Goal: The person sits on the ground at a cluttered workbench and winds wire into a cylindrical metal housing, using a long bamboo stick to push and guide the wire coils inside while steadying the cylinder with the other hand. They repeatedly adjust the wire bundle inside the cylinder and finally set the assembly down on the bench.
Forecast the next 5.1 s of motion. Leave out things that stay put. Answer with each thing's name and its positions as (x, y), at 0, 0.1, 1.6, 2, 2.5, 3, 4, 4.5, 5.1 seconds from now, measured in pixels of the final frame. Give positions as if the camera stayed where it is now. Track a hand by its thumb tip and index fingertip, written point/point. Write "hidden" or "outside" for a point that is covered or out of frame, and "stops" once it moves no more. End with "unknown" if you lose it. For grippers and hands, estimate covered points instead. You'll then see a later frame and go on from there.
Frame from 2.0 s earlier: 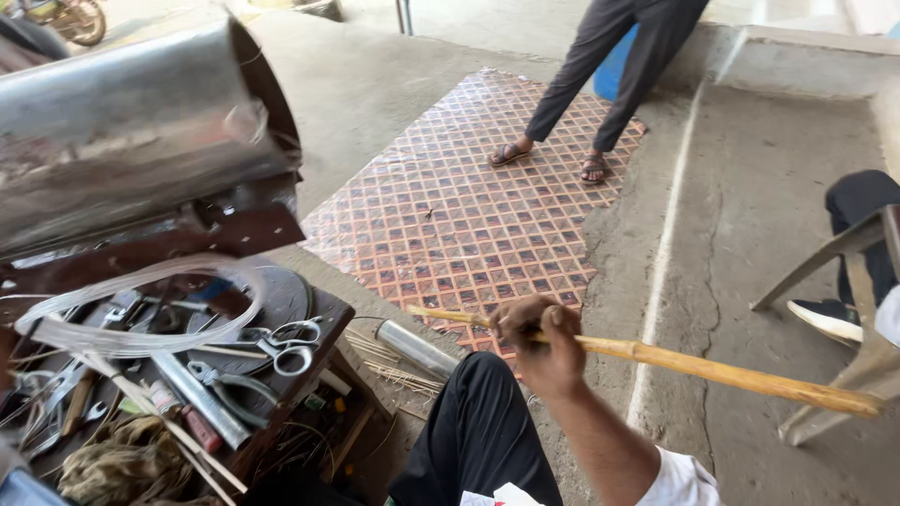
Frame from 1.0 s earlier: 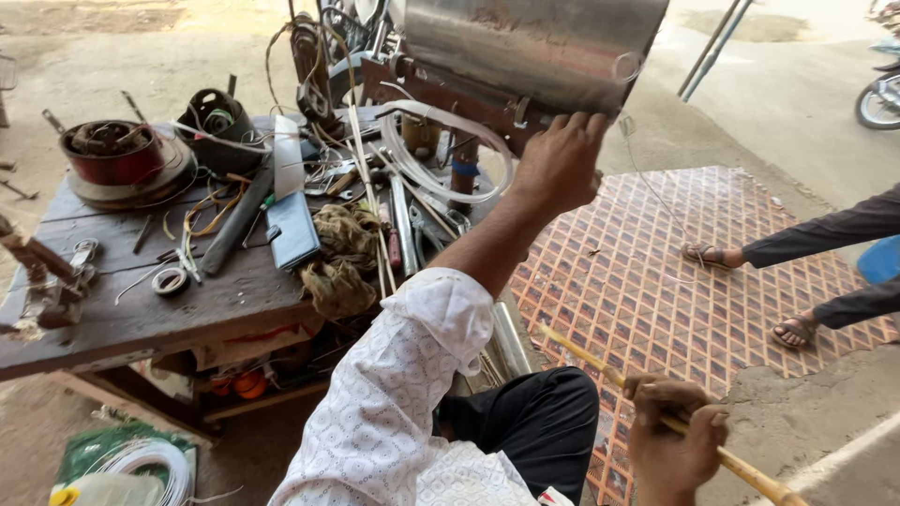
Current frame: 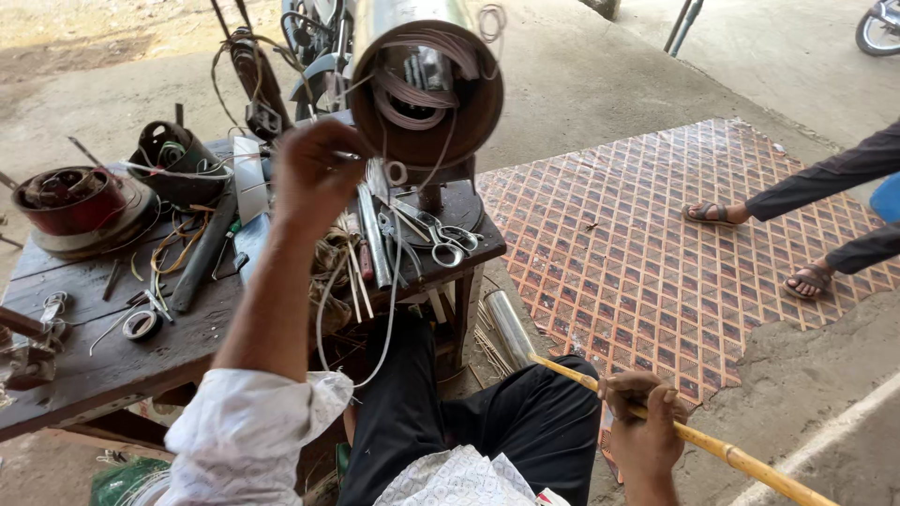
long bamboo stick: (682, 430) (694, 438) (663, 463) (663, 457) (662, 453) (711, 432) (659, 121) (625, 79) (632, 82)
cylindrical steel motor housing: (422, 77) (422, 77) (394, 75) (415, 96) (407, 84) (418, 87) (437, 72) (437, 67) (431, 67)
coiled pinkish-white winding wire: (419, 84) (418, 84) hidden hidden (441, 67) (442, 73) (423, 83) (428, 70) (426, 71)
left hand: (366, 159)/(368, 138) (342, 120)/(346, 110) (441, 182)/(405, 129) (448, 180)/(417, 118) (416, 177)/(409, 123) (420, 141)/(431, 115) (374, 100)/(357, 41) (448, 98)/(357, 27) (433, 99)/(352, 26)
right hand: (673, 393)/(615, 384) (686, 396)/(628, 389) (608, 410)/(566, 409) (612, 409)/(566, 409) (613, 406)/(568, 406) (668, 390)/(600, 371) (619, 35)/(549, 71) (524, 13)/(485, 47) (555, 7)/(496, 41)

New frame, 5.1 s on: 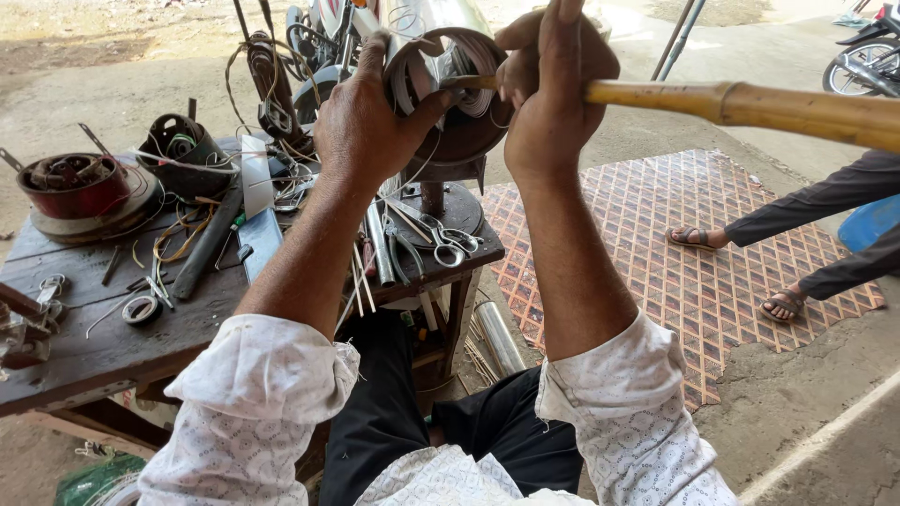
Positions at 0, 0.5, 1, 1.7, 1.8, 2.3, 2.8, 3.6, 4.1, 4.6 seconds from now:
long bamboo stick: (633, 94) (622, 118) (630, 201) (631, 72) (620, 61) (628, 240) (615, 121) (645, 200) (586, 166) (581, 284)
cylindrical steel motor housing: (443, 77) (448, 77) (444, 64) (443, 61) (439, 63) (444, 52) (435, 54) (439, 54) (436, 51) (442, 56)
left hand: (444, 106)/(373, 34) (453, 136)/(367, 50) (467, 127)/(370, 48) (448, 121)/(373, 54) (456, 134)/(369, 49) (453, 129)/(374, 51) (451, 137)/(367, 63) (441, 135)/(366, 67) (440, 134)/(370, 72) (434, 133)/(371, 75)
right hand: (569, 23)/(513, 52) (551, 39)/(496, 90) (598, 117)/(522, 138) outside/(508, 44) outside/(492, 49) (571, 145)/(508, 164) (525, 20)/(473, 64) (572, 100)/(514, 113) (492, 63)/(459, 94) (526, 190)/(477, 199)

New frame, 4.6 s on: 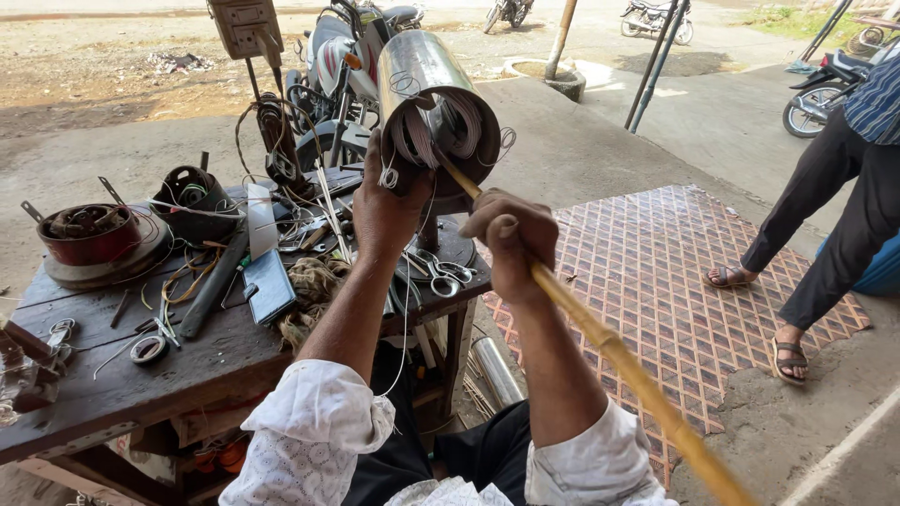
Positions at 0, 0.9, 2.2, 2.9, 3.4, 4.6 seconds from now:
long bamboo stick: (562, 298) (611, 196) (511, 181) (630, 274) (656, 350) (695, 242)
cylindrical steel motor housing: (433, 112) (430, 113) (427, 100) (434, 110) (439, 130) (426, 111)
left hand: (428, 177)/(372, 130) (427, 177)/(375, 131) (433, 177)/(375, 132) (394, 138)/(346, 94) (448, 94)/(453, 83) (386, 138)/(376, 139)
right hand: (510, 219)/(469, 230) (552, 138)/(494, 143) (447, 106)/(432, 139) (678, 248)/(578, 227) (648, 338)/(546, 313) (821, 282)/(732, 246)

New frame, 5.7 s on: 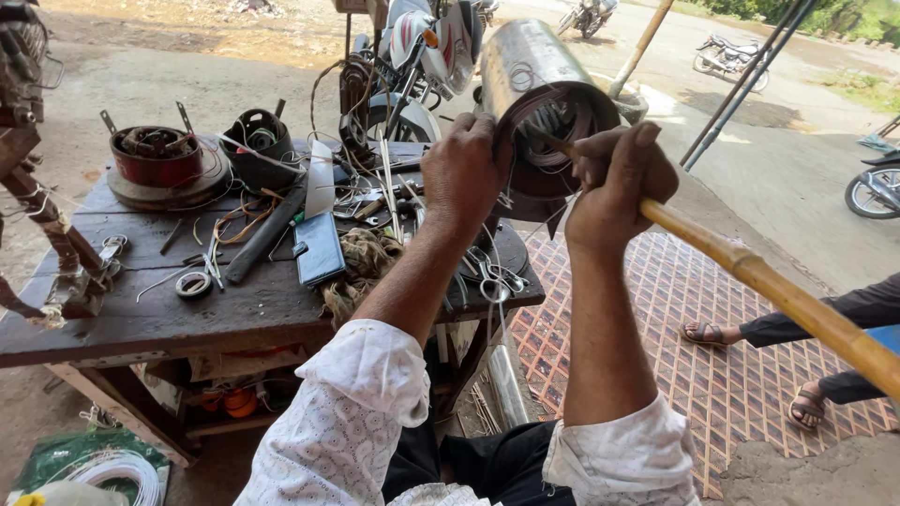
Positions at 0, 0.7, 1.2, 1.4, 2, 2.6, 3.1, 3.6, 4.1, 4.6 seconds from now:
long bamboo stick: (689, 233) (721, 290) (664, 357) (596, 425) (433, 243) stops
cylindrical steel motor housing: (541, 105) (549, 105) (559, 125) (562, 139) (562, 139) (542, 137) (532, 131) (540, 121) (526, 110) (522, 110)
coiled pinkish-white winding wire: (551, 129) (556, 129) (556, 131) (550, 142) (550, 142) (539, 137) (530, 133) (534, 133) (523, 122) (519, 117)
left hand: (508, 131)/(490, 132) (509, 120)/(503, 77) (496, 135)/(484, 81) (387, 250)/(379, 237) (404, 329)/(402, 316) (504, 185)/(476, 103) (479, 152)/(481, 79) (521, 165)/(542, 131) (494, 161)/(516, 148) (492, 164)/(485, 165)
right hand: (649, 132)/(589, 155) (775, 265)/(687, 262) (634, 353)/(642, 355) (576, 421)/(586, 412) (453, 267)/(458, 251) (527, 364)/(529, 354) (576, 301)/(578, 284) (549, 183)/(550, 167) (552, 170)/(542, 162) (547, 172)/(546, 181)

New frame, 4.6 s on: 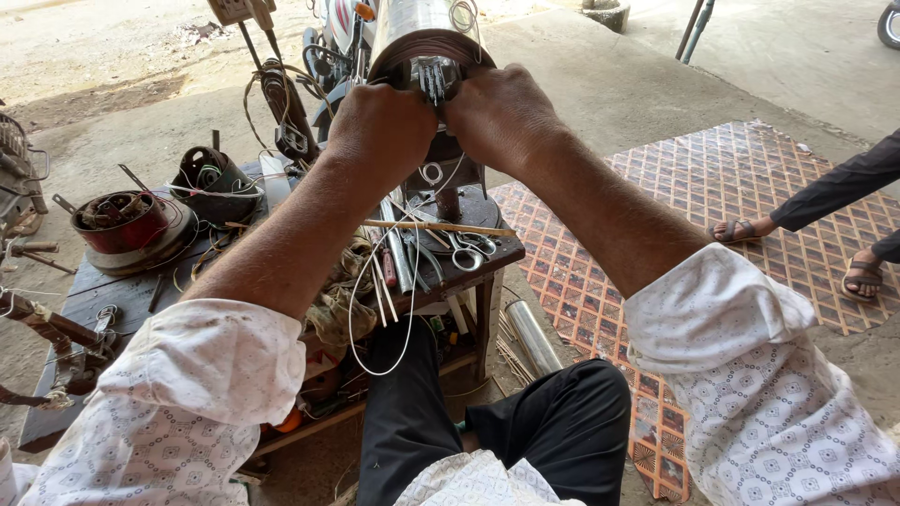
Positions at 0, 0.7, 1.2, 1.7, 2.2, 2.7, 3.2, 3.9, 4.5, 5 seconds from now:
cylindrical steel motor housing: (429, 63) (428, 72) (424, 59) (420, 55) (435, 71) (451, 88) (451, 61) (437, 49) (452, 104) (452, 104)
coiled pinkish-white winding wire: (432, 70) (428, 72) (424, 63) (416, 61) (426, 61) (437, 61) (449, 61) (442, 59) (441, 98) (441, 98)
left hand: (410, 131)/(404, 135) (410, 135)/(407, 142) (411, 132)/(399, 138) (399, 130)/(385, 136) unknown
right hand: (467, 122)/(470, 132) (463, 118)/(470, 122) (448, 111)/(455, 119) (443, 113)/(445, 120) unknown

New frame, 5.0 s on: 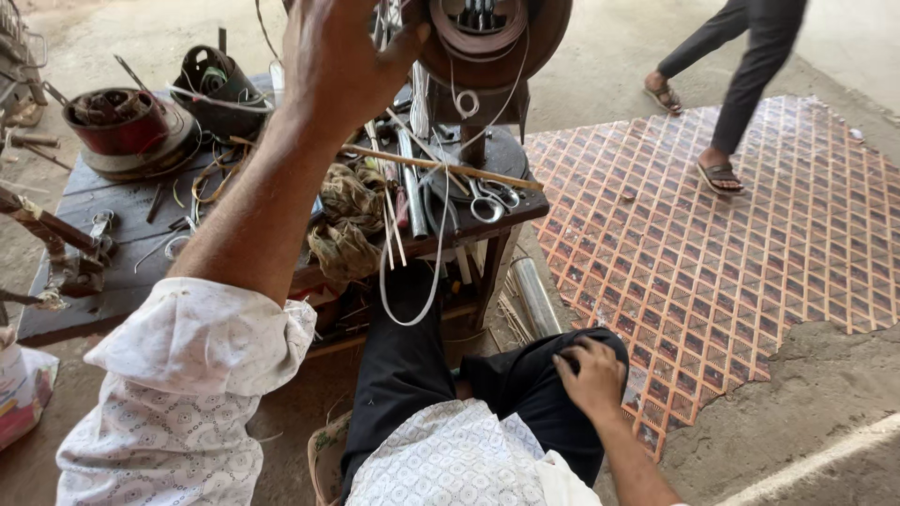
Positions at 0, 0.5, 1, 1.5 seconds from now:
long bamboo stick: (415, 162) (415, 162) (364, 153) (402, 163)
right hand: (557, 354)/(565, 348) (520, 195)/(532, 178) (484, 205)/(489, 196) (440, 237)/(444, 237)

